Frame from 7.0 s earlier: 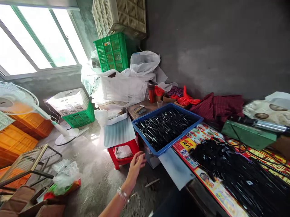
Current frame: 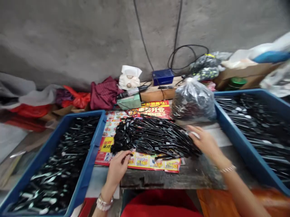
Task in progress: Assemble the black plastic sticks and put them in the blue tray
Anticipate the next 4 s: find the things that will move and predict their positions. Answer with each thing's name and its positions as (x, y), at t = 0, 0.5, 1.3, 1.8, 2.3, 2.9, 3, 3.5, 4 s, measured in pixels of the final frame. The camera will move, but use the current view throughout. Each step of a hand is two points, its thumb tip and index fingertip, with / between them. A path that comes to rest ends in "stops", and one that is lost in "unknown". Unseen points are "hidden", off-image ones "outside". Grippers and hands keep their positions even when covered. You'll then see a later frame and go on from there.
long black plastic stick: hidden hidden (199, 143) (175, 167) (183, 168) (162, 174) (162, 177) (157, 158) (154, 157)
short black plastic piece with round tip: hidden hidden hidden hidden (130, 156) (149, 163) (151, 164) (147, 158) (146, 156)
left hand: (129, 154)/(133, 153) (127, 154)/(127, 148) (126, 155)/(127, 148) (124, 155)/(126, 149) (125, 157)/(129, 152) (150, 166)/(149, 161) (153, 167)/(152, 161) (150, 159)/(151, 157) (146, 157)/(148, 155)
right hand: (190, 133)/(186, 127) (194, 142)/(191, 137) (208, 145)/(203, 143) (176, 167)/(174, 166) (180, 169)/(177, 167) (164, 178)/(157, 174) (162, 178)/(157, 174) (157, 161)/(154, 163) (154, 157)/(154, 165)

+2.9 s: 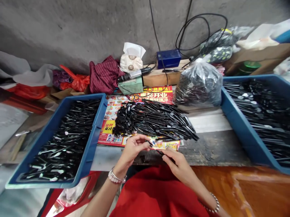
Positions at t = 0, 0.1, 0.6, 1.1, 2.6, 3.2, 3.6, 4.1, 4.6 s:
long black plastic stick: (161, 153) (161, 156) (157, 140) (154, 139) (153, 125) (156, 131) (160, 133) stops
short black plastic piece with round tip: (149, 143) (151, 144) (147, 139) (146, 137) (147, 125) (150, 130) (152, 132) stops
left hand: (150, 145)/(149, 141) (153, 145)/(152, 142) (150, 139)/(151, 138) (146, 138)/(148, 137) (148, 124)/(150, 124) (150, 129)/(153, 129) (152, 136)/(156, 132) stops
right hand: (163, 156)/(156, 153) (161, 157)/(156, 153) (157, 142)/(154, 144) (153, 139)/(153, 146) (155, 125)/(152, 125) (158, 130)/(154, 131) (160, 133)/(156, 134) stops

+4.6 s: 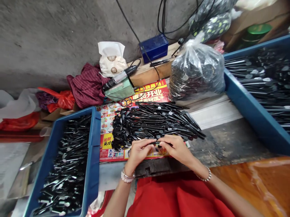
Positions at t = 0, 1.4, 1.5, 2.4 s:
long black plastic stick: (159, 143) (159, 145) (160, 146) (159, 150)
short black plastic piece with round tip: (153, 143) (152, 146) (152, 146) (138, 149)
left hand: (152, 145)/(157, 142) (153, 146)/(155, 144) (154, 147)/(156, 145) (155, 150)/(156, 150)
right hand: (161, 142)/(156, 145) (166, 150)/(159, 146) (166, 150)/(159, 147) (166, 156)/(159, 152)

